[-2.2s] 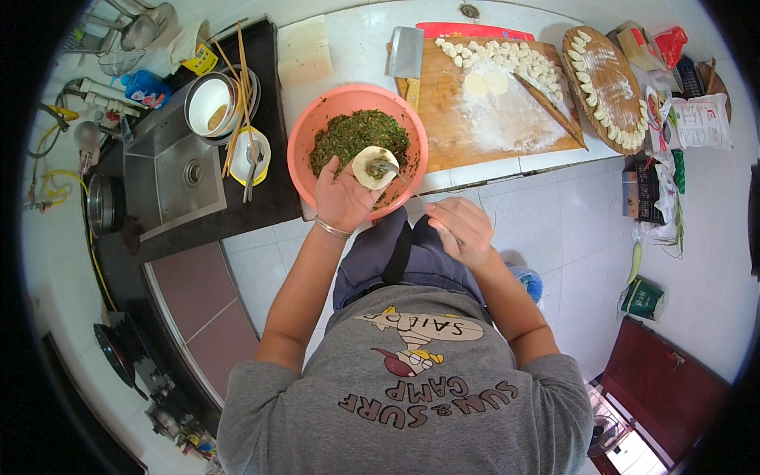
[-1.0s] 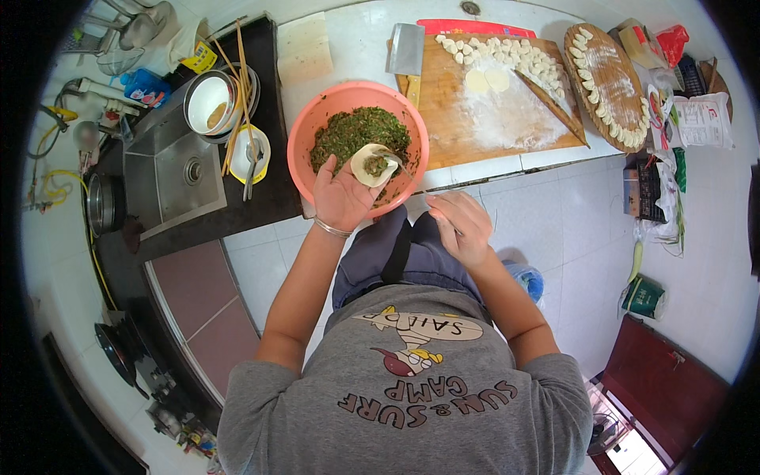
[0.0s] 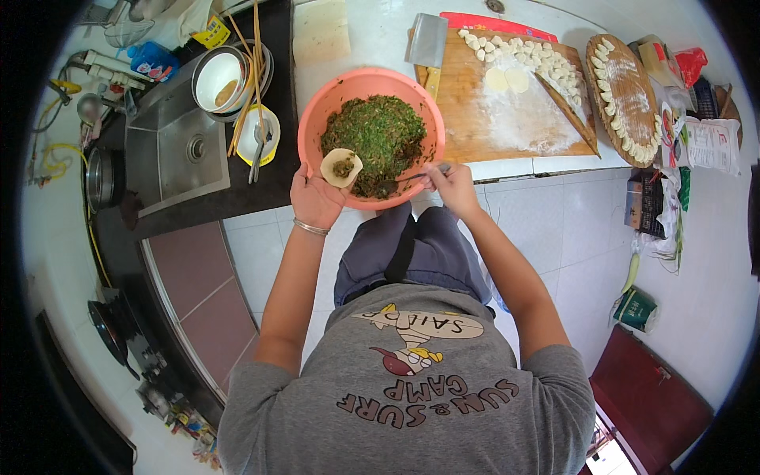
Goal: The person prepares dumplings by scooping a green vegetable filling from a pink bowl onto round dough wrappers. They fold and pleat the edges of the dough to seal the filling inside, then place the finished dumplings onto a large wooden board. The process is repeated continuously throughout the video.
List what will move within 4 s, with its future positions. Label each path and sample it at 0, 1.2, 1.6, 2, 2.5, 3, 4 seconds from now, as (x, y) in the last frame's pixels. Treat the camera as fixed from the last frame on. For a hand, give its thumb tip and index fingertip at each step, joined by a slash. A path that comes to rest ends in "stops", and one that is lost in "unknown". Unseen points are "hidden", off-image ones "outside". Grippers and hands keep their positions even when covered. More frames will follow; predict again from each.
long metal spoon: (411, 178) (422, 165) (416, 158) (445, 140) (447, 153) (438, 166) (436, 175)
round dough dumpling wrapper: (342, 167) (365, 160) (369, 158) (368, 160) (373, 157) (375, 156) hidden
left hand: (305, 164)/(334, 149) (329, 145)/(366, 134) (330, 144)/(369, 137) (327, 144)/(367, 136) (332, 142)/(373, 135) (332, 141)/(374, 134) unknown
right hand: (427, 167)/(421, 173) (465, 164)/(454, 164) (463, 154)/(451, 152) (490, 150)/(478, 145) (484, 175)/(472, 167) (465, 190)/(455, 177) (464, 201)/(451, 189)

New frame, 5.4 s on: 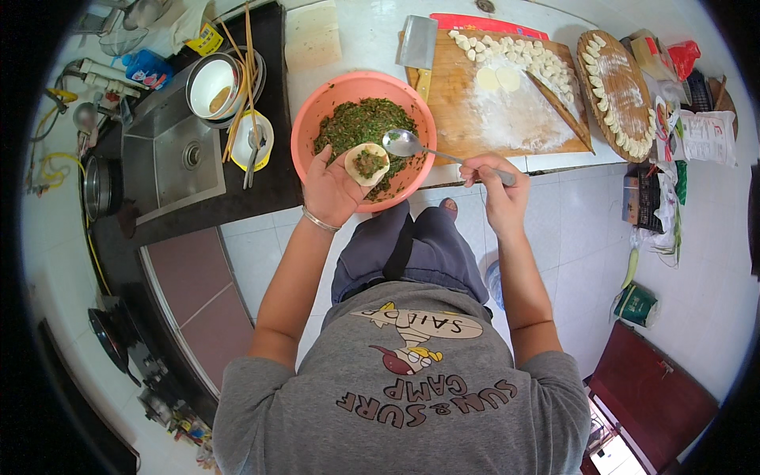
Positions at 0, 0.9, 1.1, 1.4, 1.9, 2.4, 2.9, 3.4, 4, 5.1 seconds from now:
long metal spoon: (439, 154) (431, 150) (417, 168) (448, 170) stops
round dough dumpling wrapper: (367, 164) (357, 158) (382, 157) (436, 158) (574, 182) (607, 192) (624, 181) (629, 180) (622, 178) (621, 187)
left hand: (330, 146)/(366, 137) (318, 144)/(358, 138) (337, 138)/(380, 132) (391, 126)/(442, 131) (551, 146)/(576, 163) (605, 167)/(609, 180) (620, 154)/(624, 166) (626, 148)/(636, 169) (623, 154)/(627, 168) (624, 169)/(626, 177)
right hand: (481, 166)/(465, 163) (458, 157)/(447, 151) (426, 169)/(426, 164) (474, 167)/(490, 144) (579, 208)/(588, 200) (615, 195)/(620, 190) (633, 180)/(640, 173) (632, 196)/(638, 187) stops

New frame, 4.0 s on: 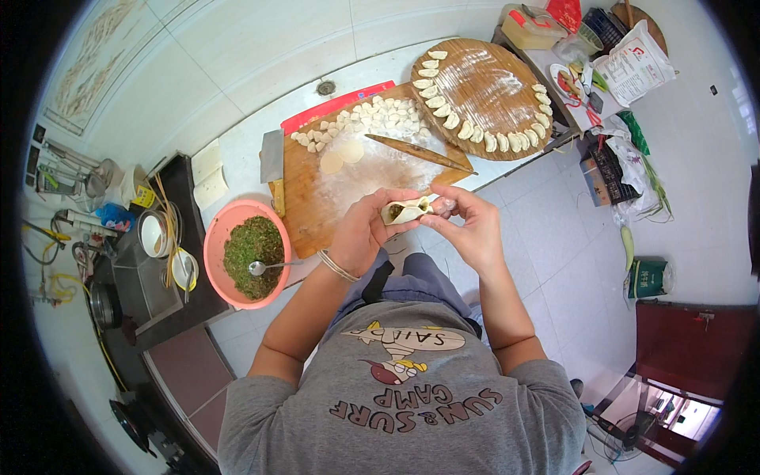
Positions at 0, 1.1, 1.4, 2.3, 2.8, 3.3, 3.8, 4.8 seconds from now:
round dough dumpling wrapper: (408, 210) (407, 221) (414, 203) (428, 208) (429, 218) (431, 226) (430, 214) (421, 192)
left hand: (380, 190)/(416, 194) (396, 202)/(422, 204) (382, 181)/(425, 181) (397, 186)/(434, 190) (400, 191)/(435, 198) (400, 190)/(439, 206) (388, 179)/(439, 190) (374, 170)/(428, 167)
right hand: (427, 215)/(433, 200) (427, 219)/(425, 206) (434, 208)/(433, 191) (429, 205)/(433, 192) (431, 206)/(429, 194) (427, 210)/(426, 202) (445, 191)/(442, 175) (441, 213)/(443, 205)

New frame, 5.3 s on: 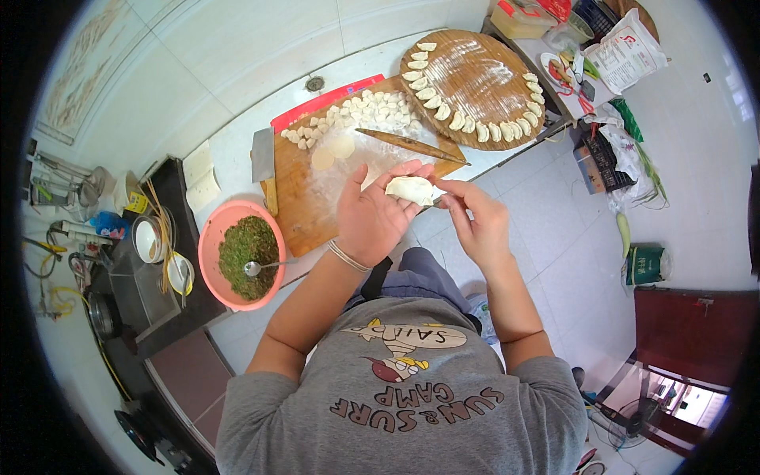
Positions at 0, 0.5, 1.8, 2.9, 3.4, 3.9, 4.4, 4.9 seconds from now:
round dough dumpling wrapper: (413, 190) (416, 194) (426, 202) (424, 218) (414, 223) (387, 222) (446, 164) (537, 84)
left hand: (364, 163)/(418, 163) (381, 167)/(432, 172) (398, 168)/(438, 177) (415, 177)/(446, 195) (410, 179)/(441, 202) (390, 181)/(417, 207) (433, 133)/(458, 154) (495, 98)/(502, 116)
right hand: (442, 202)/(442, 189) (436, 201)/(441, 194) (443, 207)/(443, 194) (446, 211)/(440, 202) (440, 211)/(427, 202) (405, 216)/(397, 204) (440, 169)/(446, 155) (536, 90)/(537, 80)

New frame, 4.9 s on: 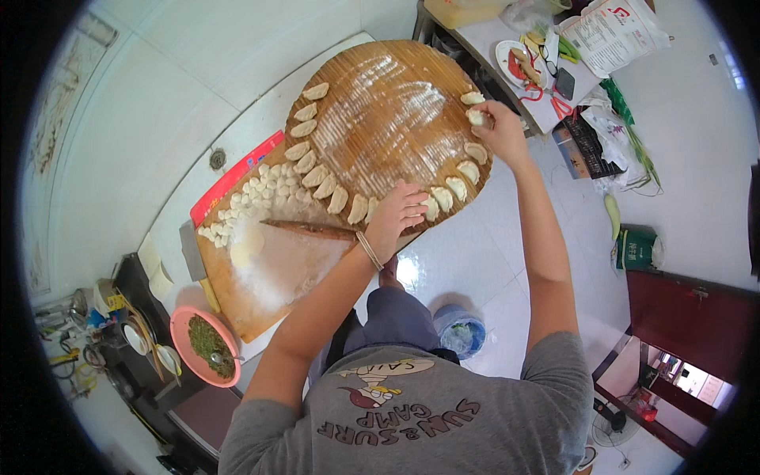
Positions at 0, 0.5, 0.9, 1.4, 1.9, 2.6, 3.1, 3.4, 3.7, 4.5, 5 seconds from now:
long metal spoon: (228, 357) (228, 357) (228, 357) (228, 357) (228, 357) (228, 357) (226, 357) (223, 362) (230, 376) (222, 383) (225, 409)
round dough dumpling wrapper: (476, 118) (457, 83) stops
round dough dumpling wrapper: (241, 253) (241, 253) (241, 253) (241, 253) (241, 253) (208, 346) (206, 383) (208, 387) (210, 386) (207, 384) (210, 390)
left hand: (397, 180)/(418, 189) (386, 152)/(405, 162) (370, 162)/(387, 165) (264, 251)/(261, 250) (253, 245)/(242, 242) (210, 340)/(208, 329) (206, 379)/(206, 369) (207, 381)/(209, 371) (209, 380)/(210, 370) (198, 374)/(205, 364) (195, 375)/(211, 370)
right hand: (474, 130)/(475, 111) (464, 88)/(454, 80) (451, 87)/(446, 74) (333, 163)/(328, 153) (302, 257)/(298, 248) (266, 341)/(264, 328) (236, 355)/(234, 348) (227, 362)/(226, 354) (240, 378)/(231, 374) (230, 379)/(227, 375) (243, 412)/(230, 410)

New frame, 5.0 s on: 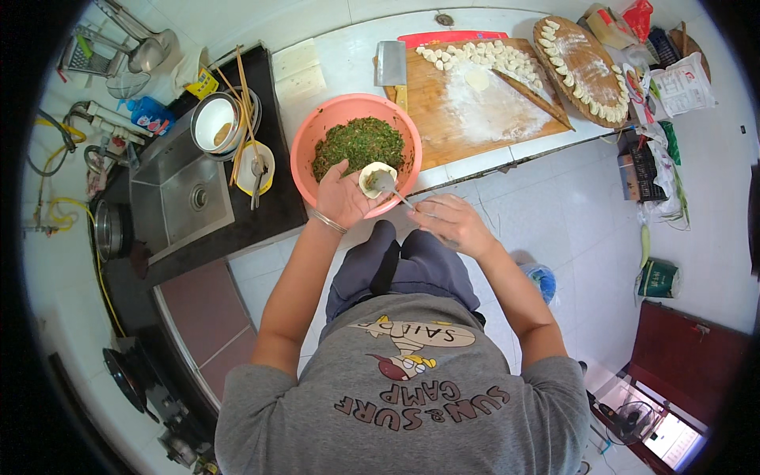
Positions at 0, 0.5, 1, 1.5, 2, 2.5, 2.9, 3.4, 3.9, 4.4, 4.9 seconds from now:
long metal spoon: (411, 205) (419, 186) (392, 198) (412, 171) (396, 197) (405, 171) (406, 163) (416, 174) (409, 182) stops
round dough dumpling wrapper: (378, 180) (349, 188) (330, 196) (334, 190) (359, 174) (353, 167) (351, 159) (371, 157) (375, 156) (379, 152) (379, 150)
left hand: (347, 162)/(382, 163) (325, 173)/(349, 169) (305, 187)/(324, 177) (312, 177)/(331, 169) (330, 154)/(362, 156) (325, 152)/(354, 149) (321, 148)/(351, 141) (339, 146)/(370, 136) (345, 144)/(376, 135) stops
right hand: (427, 226)/(413, 212) (431, 203)/(423, 190) (397, 206)/(392, 203) (422, 168)/(413, 172) (414, 217)/(400, 203) (414, 187)/(406, 172) (414, 180)/(409, 165) (427, 194)/(424, 175) (417, 205)/(413, 185) stops

